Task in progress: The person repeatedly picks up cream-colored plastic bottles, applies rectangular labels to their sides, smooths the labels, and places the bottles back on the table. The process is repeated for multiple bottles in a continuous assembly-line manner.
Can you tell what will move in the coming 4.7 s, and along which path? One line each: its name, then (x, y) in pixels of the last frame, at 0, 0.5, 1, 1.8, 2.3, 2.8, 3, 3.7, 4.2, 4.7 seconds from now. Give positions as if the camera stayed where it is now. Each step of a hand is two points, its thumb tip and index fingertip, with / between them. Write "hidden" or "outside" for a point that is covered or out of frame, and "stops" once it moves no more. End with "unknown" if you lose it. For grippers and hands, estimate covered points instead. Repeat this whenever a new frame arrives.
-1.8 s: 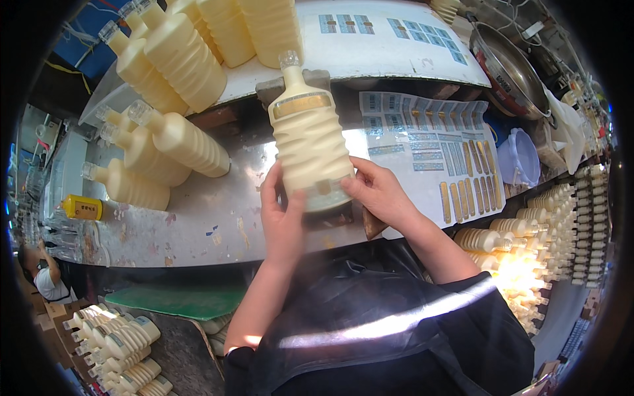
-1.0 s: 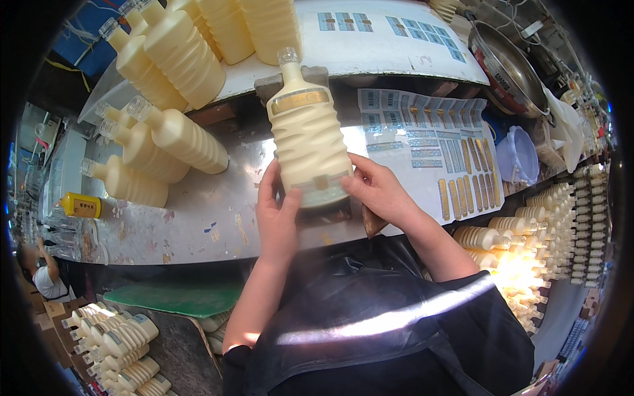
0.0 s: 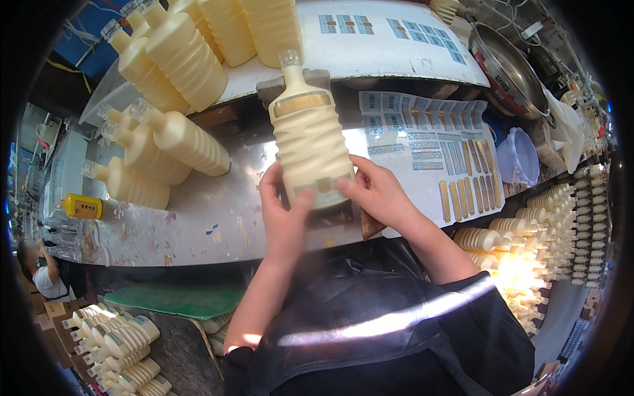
flat brown scraper: (371, 225) (370, 226) (338, 176) (363, 191) (365, 218) (367, 215) (377, 184) (357, 182) (337, 179) (361, 196)
blue label with gold emblem: (321, 186) (320, 187) (310, 190) (318, 187) (317, 186) (320, 184) (324, 182) (333, 181) (320, 186) (321, 186)
left hand: (309, 189)/(280, 164) (309, 190)/(280, 165) (323, 196)/(275, 159) (294, 194)/(276, 170) (286, 188)/(276, 166) (289, 193)/(283, 170) (315, 207)/(285, 176) (318, 202)/(291, 174) (318, 209)/(285, 175) (297, 190)/(281, 168)
right hand: (338, 184)/(340, 162) (337, 184)/(339, 162) (344, 174)/(337, 158) (364, 179)/(362, 162) (340, 178)/(333, 165) (345, 174)/(336, 162) (378, 158)/(367, 152) (329, 236)/(312, 226) (339, 183)/(346, 166) (367, 187)/(372, 173)

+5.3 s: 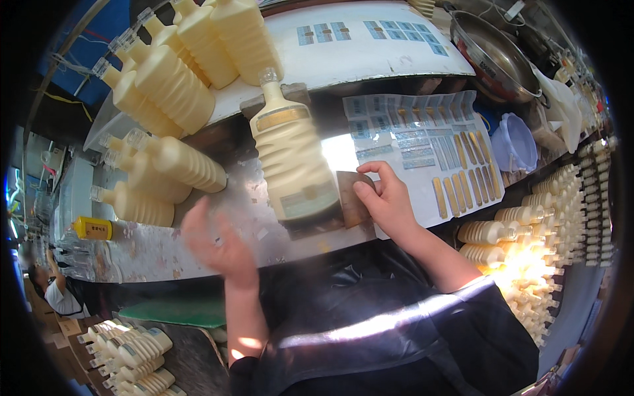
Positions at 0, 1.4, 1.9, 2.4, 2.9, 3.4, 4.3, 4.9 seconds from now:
flat brown scraper: (354, 197) hidden hidden (347, 188) (350, 201) (318, 130) (432, 201) hidden
blue label with gold emblem: (307, 195) (313, 190) (311, 193) (309, 196) (314, 198) (317, 204) hidden hidden
long blue label strip: (374, 152) (374, 152) (374, 152) (374, 152) (374, 152) (374, 152) (374, 152) (379, 180)
left hand: (221, 217)/(201, 198) (271, 199)/(274, 182) (264, 201)/(275, 183) (277, 201)/(274, 183) (290, 200)/(272, 187) (293, 211)/(276, 192) (301, 214)/(291, 183) (322, 228)/(315, 208)
right hand: (360, 187)/(360, 176) (309, 232)/(292, 217) (305, 212)/(301, 198) (348, 176)/(354, 166) (354, 191)/(359, 176) (320, 116)/(324, 104) (421, 167)/(420, 179) (391, 215)/(387, 198)

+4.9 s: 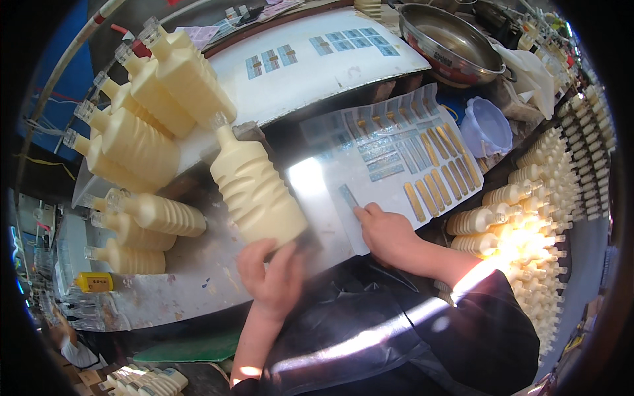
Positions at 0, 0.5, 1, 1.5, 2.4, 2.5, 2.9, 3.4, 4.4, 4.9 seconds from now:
flat brown scraper: hidden hidden (336, 192) (321, 191) (300, 191) (299, 191) (302, 183) (301, 186) (306, 204) (292, 193)
long blue label strip: (349, 197) (364, 222) (280, 154) (243, 167) (245, 170) (244, 170) (247, 167) (247, 167) (242, 170) (240, 172)
left hand: (297, 257)/(284, 241) (284, 239)/(254, 216) (261, 219)/(226, 193) (229, 167)/(226, 164) (223, 176)/(222, 167) (223, 177)/(221, 167) (216, 178)/(222, 167) (226, 175)/(225, 166) (239, 199)/(234, 179) (216, 181)/(218, 174)
right hand: (367, 228)/(362, 212) (382, 253)/(376, 235) (289, 164)/(286, 165) (277, 155)/(263, 159) (258, 159)/(265, 153) (259, 159)/(265, 153) (263, 151)/(264, 147) (261, 157)/(267, 149) (274, 164)/(260, 156) (253, 159)/(264, 151)

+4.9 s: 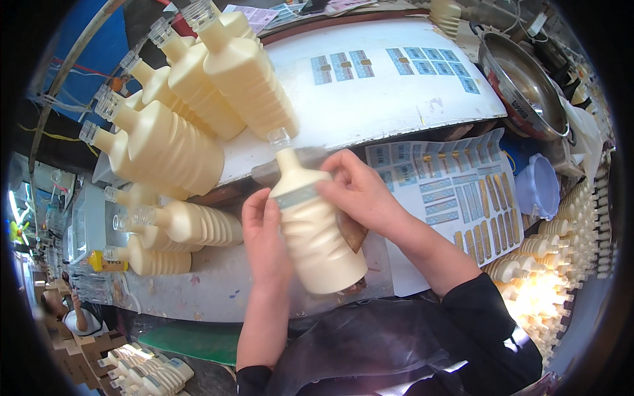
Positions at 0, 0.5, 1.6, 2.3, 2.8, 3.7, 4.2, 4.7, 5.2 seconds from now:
flat brown scraper: (352, 231) (354, 231) (354, 225) (317, 141) (344, 146) (357, 224) (304, 177) (351, 173) (323, 158)
long blue label strip: (297, 196) (299, 195) (299, 193) (301, 193) (301, 195) (306, 192) (298, 194) (314, 189) (317, 186)
left hand: (267, 199)/(269, 190) (273, 200)/(270, 190) (273, 196)/(272, 189) (272, 197)/(270, 189) (306, 229)/(281, 198) (276, 190)/(281, 188) (271, 189)/(277, 183) (285, 190)/(282, 185) (265, 197)/(282, 189)
right hand: (316, 187)/(327, 175) (318, 186)/(327, 175) (318, 182)/(324, 175) (326, 141)/(325, 124) (351, 142)/(348, 122) (323, 182)/(328, 172) (314, 172)/(320, 151) (355, 169)/(357, 149) (293, 242)/(273, 230)

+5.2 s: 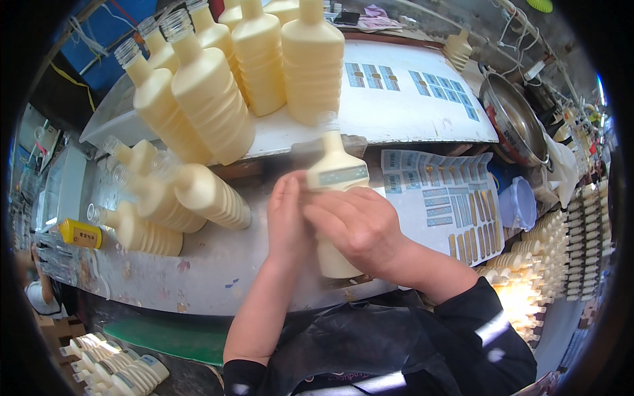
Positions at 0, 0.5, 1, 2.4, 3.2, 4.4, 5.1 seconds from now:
cream ribbed plastic bottle: (341, 208) (342, 211) (342, 212) (337, 211) (326, 214) (335, 203) (333, 204)
flat brown scraper: (364, 146) (344, 120) (351, 136) (358, 141) (455, 174) (384, 281) (384, 282)
long blue label strip: (343, 175) (338, 175) (331, 178) (329, 177) (317, 182) (331, 167) (329, 167)
small blue rectangular label: (473, 115) (473, 115) (473, 115) (473, 115) (445, 122) (346, 252) (346, 254)
left hand: (289, 179)/(307, 174) (293, 181)/(308, 176) (315, 174)/(306, 172) (308, 174)/(307, 170) (319, 242)/(291, 215) (333, 252)/(303, 227) (330, 252)/(301, 226)
right hand: (333, 219)/(318, 203) (353, 124)/(359, 97) (360, 141)/(361, 114) (366, 149)/(370, 124) (456, 139)/(452, 131) (361, 251)/(373, 222) (358, 247)/(369, 217)

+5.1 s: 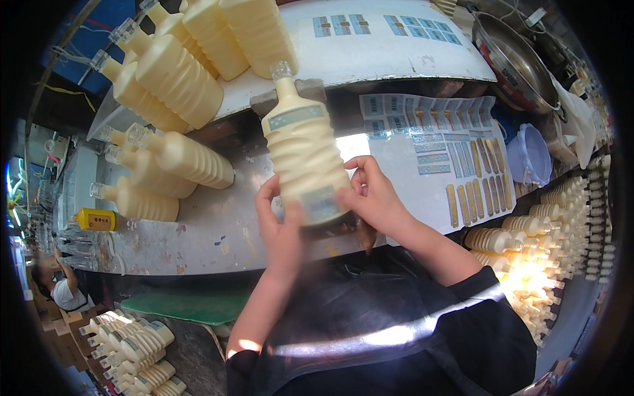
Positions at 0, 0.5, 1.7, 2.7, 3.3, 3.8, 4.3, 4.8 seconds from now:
flat brown scraper: (367, 236) (363, 237) (371, 221) (351, 186) (345, 194) (340, 201) (362, 188) hidden
left hand: (302, 202)/(275, 178) (310, 205)/(276, 177) (323, 208)/(275, 177) (304, 195)/(273, 176) (276, 197)/(283, 186) (304, 192)/(274, 172) (298, 195)/(274, 172) (269, 191)/(276, 176)
right hand: (332, 196)/(349, 166) (328, 199)/(349, 164) (343, 178)/(345, 161) (351, 188)/(355, 164) (320, 245)/(315, 235) (344, 197)/(353, 176) (352, 192)/(353, 179) (310, 233)/(294, 221)

